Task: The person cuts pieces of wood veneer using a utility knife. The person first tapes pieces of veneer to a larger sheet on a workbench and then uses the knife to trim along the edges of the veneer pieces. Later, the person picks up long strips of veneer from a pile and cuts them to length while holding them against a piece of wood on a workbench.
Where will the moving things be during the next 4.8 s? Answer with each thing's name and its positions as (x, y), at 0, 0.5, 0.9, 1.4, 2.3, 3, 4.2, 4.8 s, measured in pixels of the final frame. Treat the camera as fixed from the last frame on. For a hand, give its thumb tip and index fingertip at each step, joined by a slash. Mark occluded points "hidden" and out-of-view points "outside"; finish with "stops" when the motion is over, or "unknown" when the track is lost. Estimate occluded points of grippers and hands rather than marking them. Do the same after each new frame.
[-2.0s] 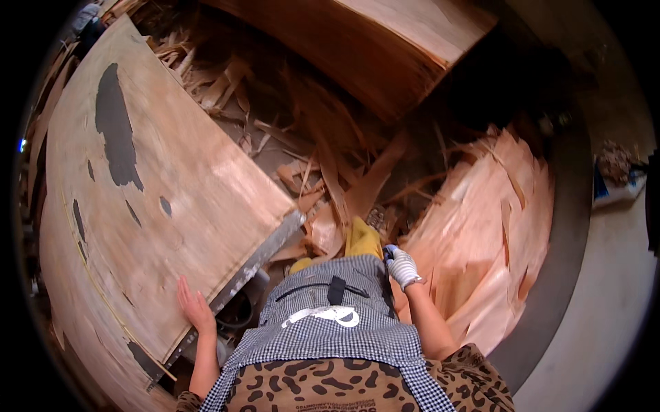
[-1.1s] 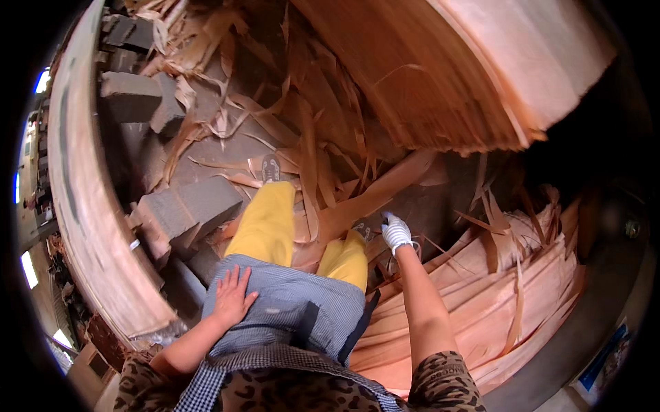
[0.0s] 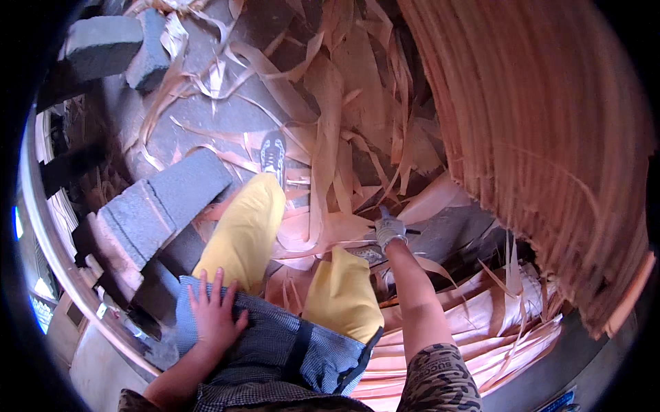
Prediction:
black utility knife: (397, 230) (412, 243) (366, 258) hidden hidden hidden hidden hidden
long ragged veneer strip: (418, 208) (373, 231) (363, 274) hidden hidden hidden hidden hidden
left hand: (245, 317)/(234, 287) (242, 313)/(236, 283) (256, 304)/(239, 275) (100, 338)/(154, 19) unknown
right hand: (378, 226)/(382, 220) (387, 245)/(397, 235) (368, 263)/(367, 259) unknown

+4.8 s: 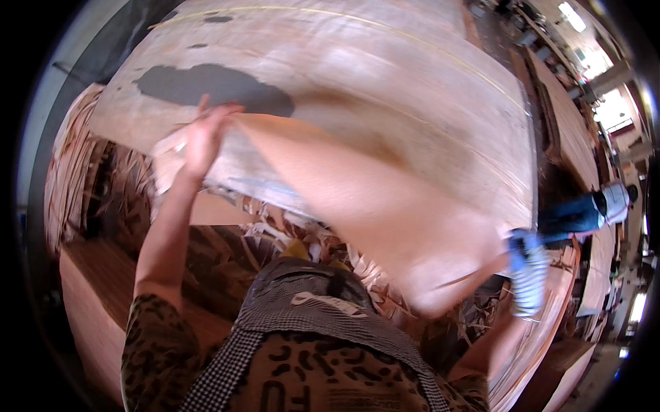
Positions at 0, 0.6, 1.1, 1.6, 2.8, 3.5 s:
black utility knife: (513, 252) (380, 173) (330, 188) (500, 133) (304, 213) (294, 189)
long ragged veneer strip: (356, 201) (238, 141) (246, 182) (250, 190) hidden (230, 177)
left hand: (229, 119)/(240, 110) (152, 136)/(159, 126) (233, 185)/(236, 162) (236, 189)/(234, 164) unknown
right hand: (512, 244)/(513, 238) (373, 170)/(378, 169) (326, 185)/(326, 172) (491, 126)/(495, 136) (314, 217)/(313, 213) (300, 194)/(300, 191)

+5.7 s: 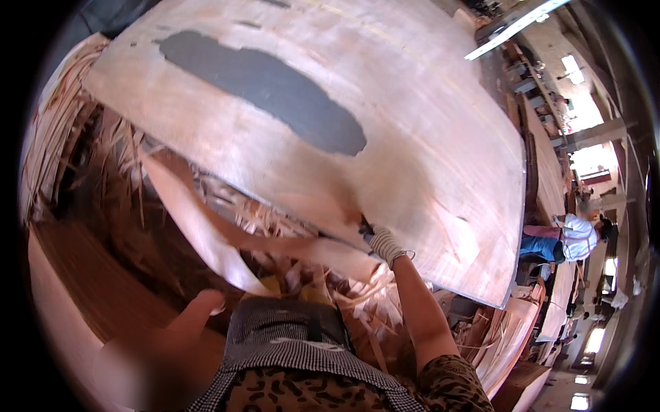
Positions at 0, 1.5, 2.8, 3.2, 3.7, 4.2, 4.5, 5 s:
black utility knife: (366, 229) (442, 291) (316, 230) (294, 209) (346, 217) (360, 250) (349, 253) (385, 236)
long ragged veneer strip: (222, 247) (219, 222) stops
tapered veneer patch: (345, 211) (345, 211) (333, 221) (329, 219) (341, 222) stops
left hand: (219, 312)/(219, 307) (400, 232)/(401, 227) (277, 227)/(284, 214) (276, 218)/(284, 198) (321, 220)/(334, 202) (321, 245)/(334, 227) (330, 256)/(345, 242) (347, 232)/(363, 219)
right hand: (364, 232)/(362, 230) (444, 279)/(440, 278) (311, 226)/(312, 229) (290, 208)/(295, 210) (342, 216)/(346, 214) (351, 250)/(352, 251) (353, 252)/(358, 251) (378, 230)/(376, 233)

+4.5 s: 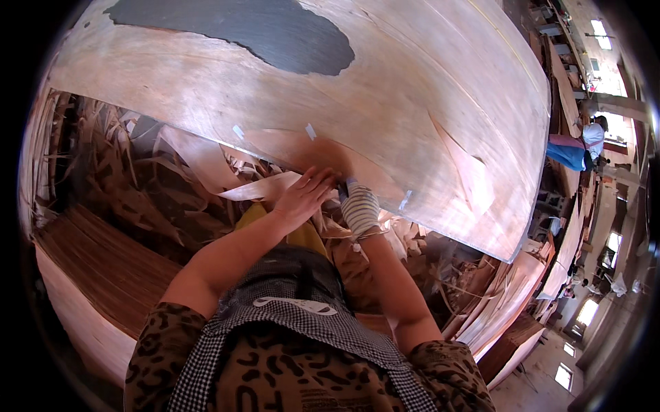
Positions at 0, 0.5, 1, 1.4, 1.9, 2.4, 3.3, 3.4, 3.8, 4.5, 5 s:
black utility knife: (343, 192) (386, 174) (401, 191) (402, 211) (328, 182) (229, 119) (183, 75) (178, 79) hidden hidden hidden
long ragged veneer strip: (211, 170) (211, 170) (211, 170) (211, 170) (211, 170) (211, 170) (211, 170) (211, 170) (211, 170) (217, 155) (97, 147)
left hand: (318, 198)/(335, 182) (336, 171)/(355, 156) (352, 170)/(366, 157) (290, 166)/(306, 145) (208, 255)/(205, 242) (168, 242)/(170, 236) (144, 239)/(147, 233) (140, 242)/(142, 235) (130, 241)/(131, 229) (125, 233)/(120, 219) (76, 171)/(83, 154)
right hand: (348, 191)/(354, 188) (377, 166)/(375, 170) (388, 184)/(390, 186) (392, 201)/(395, 205) (328, 184)/(332, 180) (222, 122)/(231, 121) (181, 78)/(188, 72) (179, 80)/(186, 75) (118, 146)/(123, 142) (203, 146)/(208, 142) (57, 177)/(57, 169)

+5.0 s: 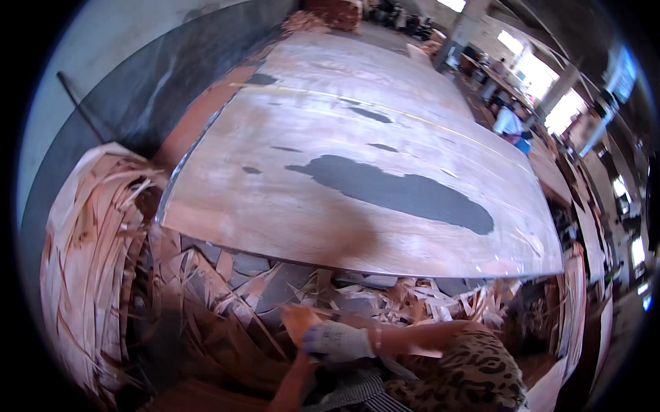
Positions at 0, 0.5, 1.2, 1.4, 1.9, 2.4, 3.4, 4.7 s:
black utility knife: hidden (274, 269) hidden hidden hidden (92, 196) (96, 237) (98, 160)
long ragged veneer strip: (304, 324) (214, 247) (124, 237) (112, 216) (107, 207) (53, 182) (76, 201) (76, 201)
bunch of loose veneer strips: (88, 257) (88, 257) (88, 257) (88, 257) (88, 257) (88, 257) (88, 257) (64, 251)
left hand: (325, 346)/(312, 330) (157, 247)/(167, 250) (82, 239)/(88, 234) (70, 216)/(75, 213) (81, 230)/(83, 220) (39, 186)/(42, 181) (72, 272)/(79, 271) (61, 287)/(73, 287)
right hand: (323, 355)/(312, 348) (269, 271)/(261, 248) (135, 258)/(133, 249) (109, 243)/(111, 227) (83, 220)/(83, 214) (91, 198)/(92, 189) (98, 239)/(100, 235) (93, 158)/(96, 159)

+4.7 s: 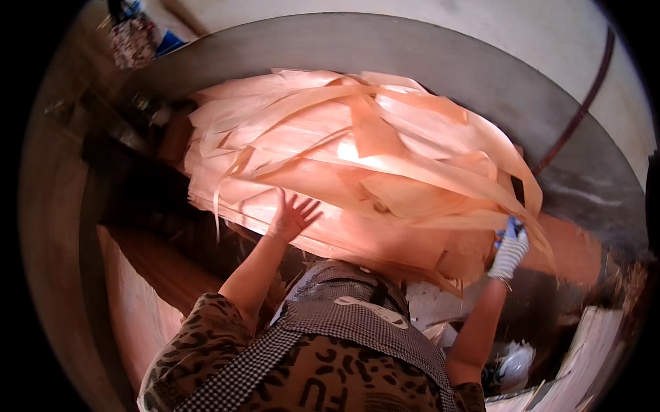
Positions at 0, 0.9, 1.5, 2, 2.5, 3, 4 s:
black utility knife: (505, 235) (484, 244) (431, 260) (437, 251) (465, 184) (419, 237) (485, 293)
bunch of loose veneer strips: (345, 160) (423, 150) (400, 176) (410, 176) (399, 127) (409, 130) (435, 125)
long wide veneer strip: hidden (441, 230) (441, 230) (441, 230) (441, 230) (441, 230) (445, 271)
left hand: (279, 189)/(299, 190) (375, 162)/(377, 147) (343, 246)/(348, 235) (349, 244)/(355, 237) (338, 195)/(354, 162) (346, 161)/(352, 147) (358, 98)/(366, 96)
right hand: (510, 219)/(508, 219) (481, 234)/(483, 233) (430, 257)/(436, 257) (436, 245)/(440, 250) (469, 154)/(468, 158) (442, 220)/(439, 226) (495, 292)/(489, 292)

